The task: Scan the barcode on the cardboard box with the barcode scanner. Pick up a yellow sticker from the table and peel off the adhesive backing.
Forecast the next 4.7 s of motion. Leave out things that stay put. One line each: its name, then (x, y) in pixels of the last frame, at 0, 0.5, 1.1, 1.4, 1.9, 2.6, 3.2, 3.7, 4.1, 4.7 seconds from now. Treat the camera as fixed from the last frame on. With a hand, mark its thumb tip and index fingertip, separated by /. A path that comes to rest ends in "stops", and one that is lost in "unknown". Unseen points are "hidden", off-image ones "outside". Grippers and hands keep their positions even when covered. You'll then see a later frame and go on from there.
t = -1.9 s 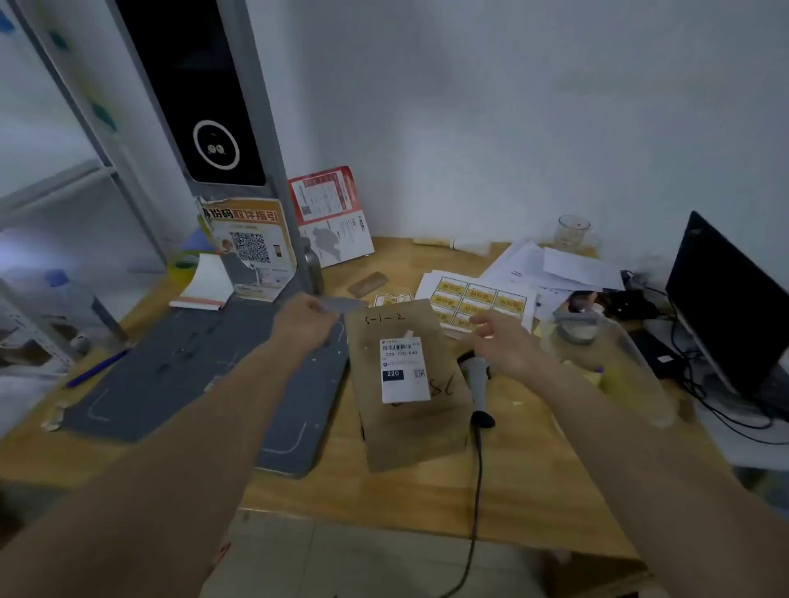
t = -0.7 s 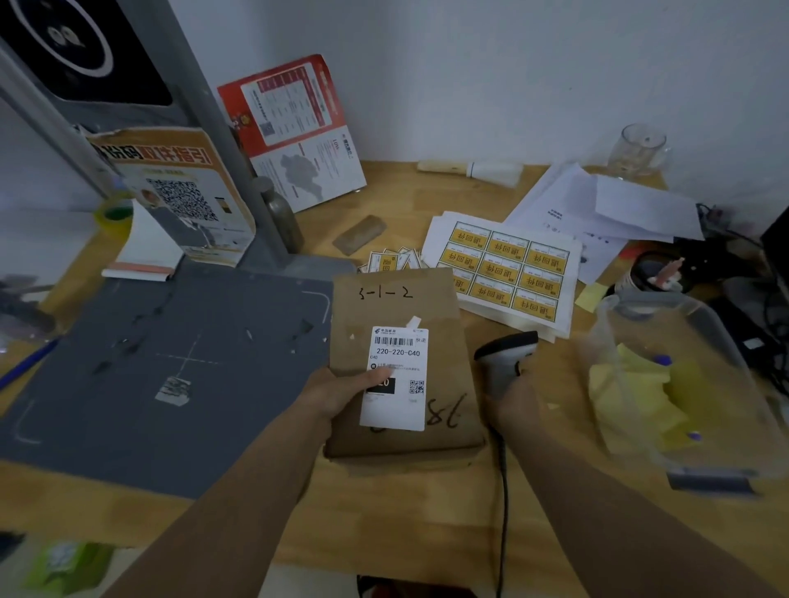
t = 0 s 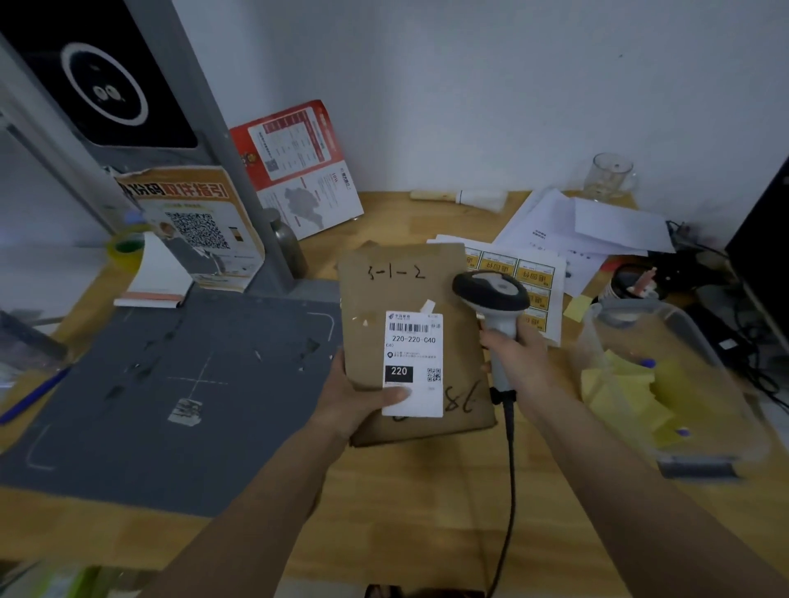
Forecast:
brown cardboard box with shipping label: (412, 340) (400, 329) (402, 328) (400, 328) (405, 328) (418, 376) (410, 379) (425, 389) stops
grey and black barcode scanner: (497, 323) (478, 365) (486, 382) (491, 382) (528, 367) (516, 376) (511, 366) (495, 386) stops
left hand: (411, 399)/(372, 351) (404, 383)/(359, 336) (401, 385)/(354, 335) (402, 380)/(352, 333) (401, 383)/(353, 336) (415, 430)/(383, 387) (374, 337)/(370, 345) (337, 308)/(334, 317) (336, 282)/(348, 285) (341, 293)/(344, 291)
right hand: (481, 336)/(481, 326) (448, 363)/(457, 390) (447, 380)/(459, 416) (454, 383)/(465, 418) (495, 370)/(504, 394) (497, 390)/(506, 379) (501, 373)/(514, 372) (509, 358)/(515, 362) (419, 263)/(417, 273) (377, 294)/(399, 270)

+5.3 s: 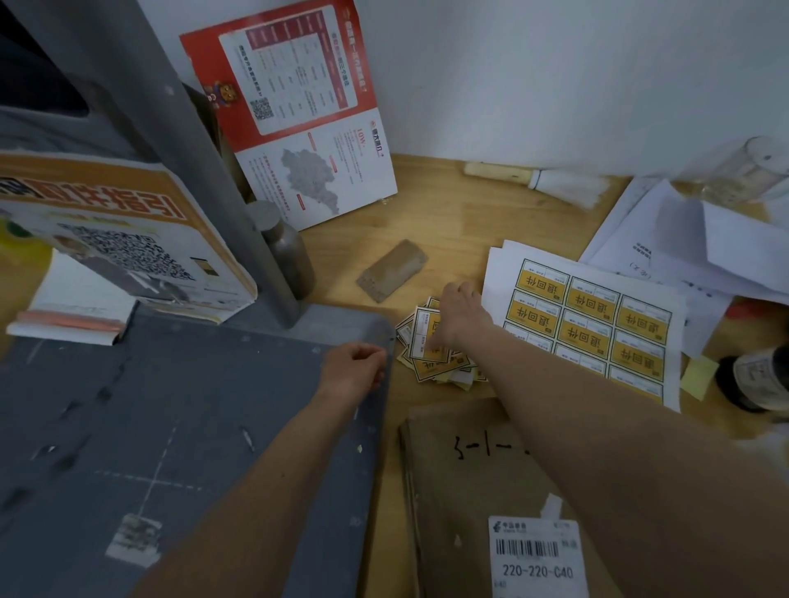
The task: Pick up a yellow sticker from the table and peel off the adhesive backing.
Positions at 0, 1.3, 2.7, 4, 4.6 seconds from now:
yellow sticker: (429, 334) outside hidden hidden hidden
left hand: (382, 354)/(386, 355) (724, 550)/(737, 576) unknown
right hand: (425, 346)/(447, 298) outside unknown

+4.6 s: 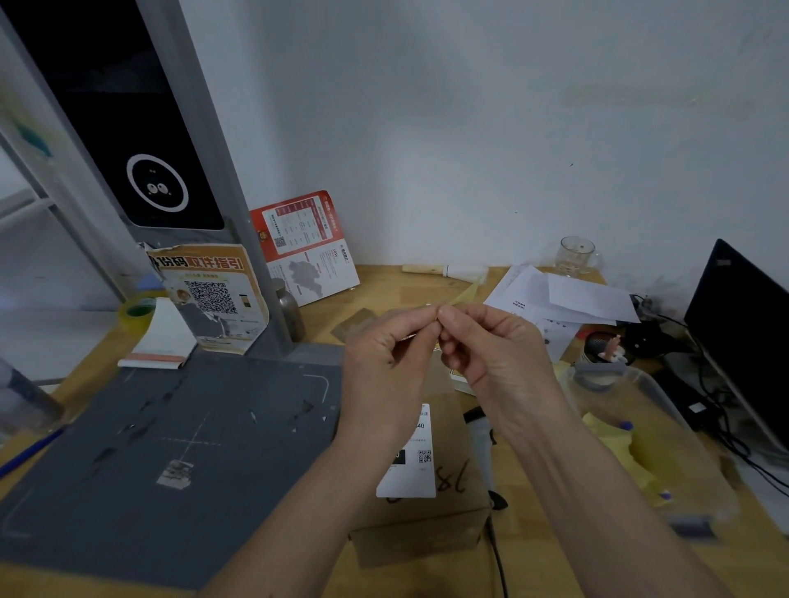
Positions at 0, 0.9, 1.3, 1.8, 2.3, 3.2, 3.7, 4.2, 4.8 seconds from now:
yellow sticker: (454, 303) (457, 306) (431, 329) (444, 341) (443, 343) (450, 346) (455, 330) (442, 327) (445, 323)
left hand: (440, 325)/(451, 301) (441, 325)/(458, 303) (431, 325)/(432, 297) (438, 337)/(454, 307) (445, 336)/(457, 304) (447, 333)/(457, 309) (456, 337)/(452, 309) (448, 313)/(463, 295) (445, 318)/(457, 290)
right hand: (441, 318)/(436, 322) (440, 323)/(440, 322) (435, 329)/(443, 331) (447, 314)/(447, 322) (445, 315)/(444, 319) (458, 312)/(454, 309) (471, 294)/(467, 297) (441, 309)/(440, 318) (447, 310)/(426, 314)

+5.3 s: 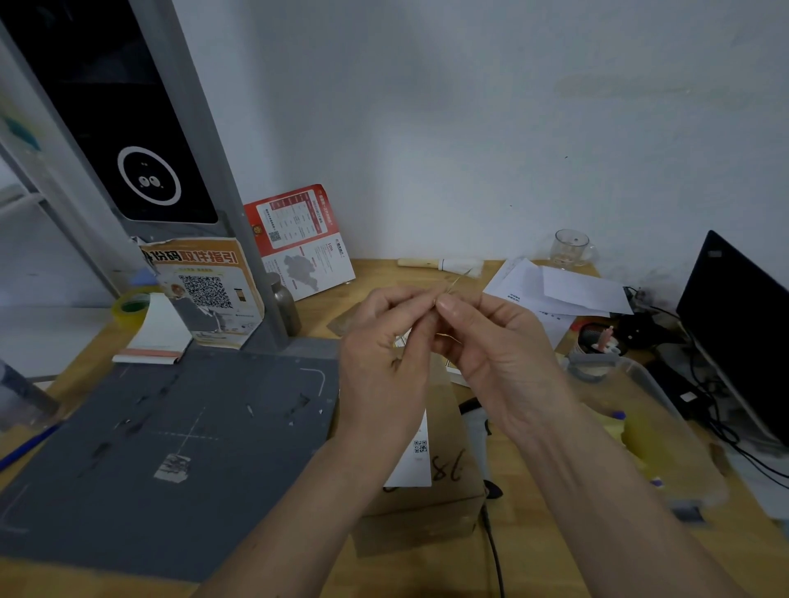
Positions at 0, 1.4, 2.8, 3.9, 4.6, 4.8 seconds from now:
yellow sticker: (440, 316) (437, 316) (421, 334) (437, 328) stops
left hand: (436, 309)/(449, 278) (440, 312)/(456, 284) (438, 320)/(423, 281) (436, 315)/(457, 292) stops
right hand: (441, 307)/(423, 308) (441, 308)/(426, 310) (423, 313)/(430, 316) (438, 300)/(448, 289) (443, 301)/(446, 292) (445, 303)/(445, 294)

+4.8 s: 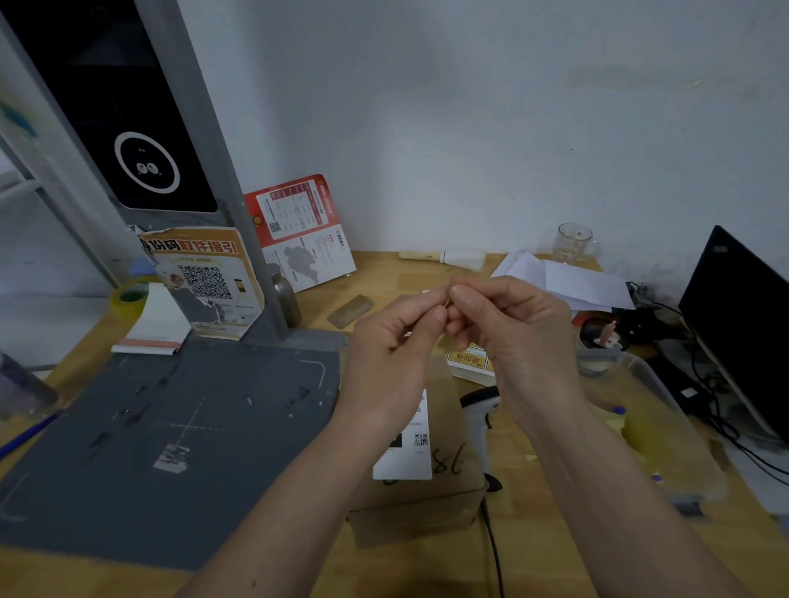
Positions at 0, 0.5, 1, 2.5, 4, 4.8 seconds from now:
left hand: (445, 310)/(467, 282) (445, 310)/(468, 283) (443, 312)/(464, 285) (436, 310)/(456, 283) (439, 315)/(449, 292) (448, 313)/(448, 302)
right hand: (451, 295)/(450, 286) (451, 298)/(449, 287) (454, 297)/(445, 289) (444, 297)/(437, 285) (442, 305)/(438, 293) (449, 293)/(441, 315)

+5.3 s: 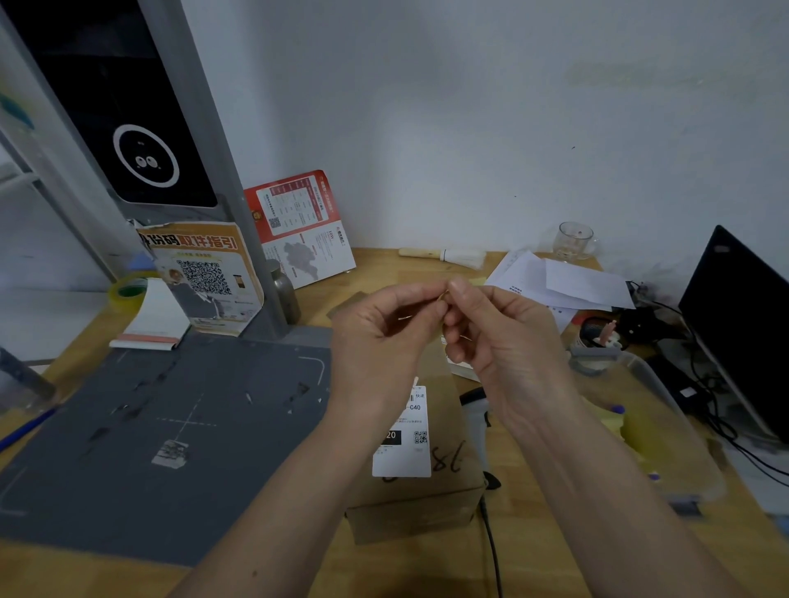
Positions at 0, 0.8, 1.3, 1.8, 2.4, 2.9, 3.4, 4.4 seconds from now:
yellow sticker: (441, 317) (445, 316) (445, 319) (445, 320) (443, 320) (451, 314) (444, 296) (456, 295)
left hand: (446, 304)/(454, 283) (448, 307)/(453, 285) (444, 310)/(451, 288) (442, 310)/(449, 290) (440, 309)/(447, 289) (449, 314)/(452, 293) (426, 280)/(434, 284) (465, 305)/(486, 266)
right hand: (450, 287)/(442, 305) (455, 290)/(445, 307) (454, 294)/(444, 313) (443, 299)/(441, 313) (445, 302)/(438, 311) (453, 301)/(443, 308) (490, 261)/(460, 302) (469, 258)/(465, 308)

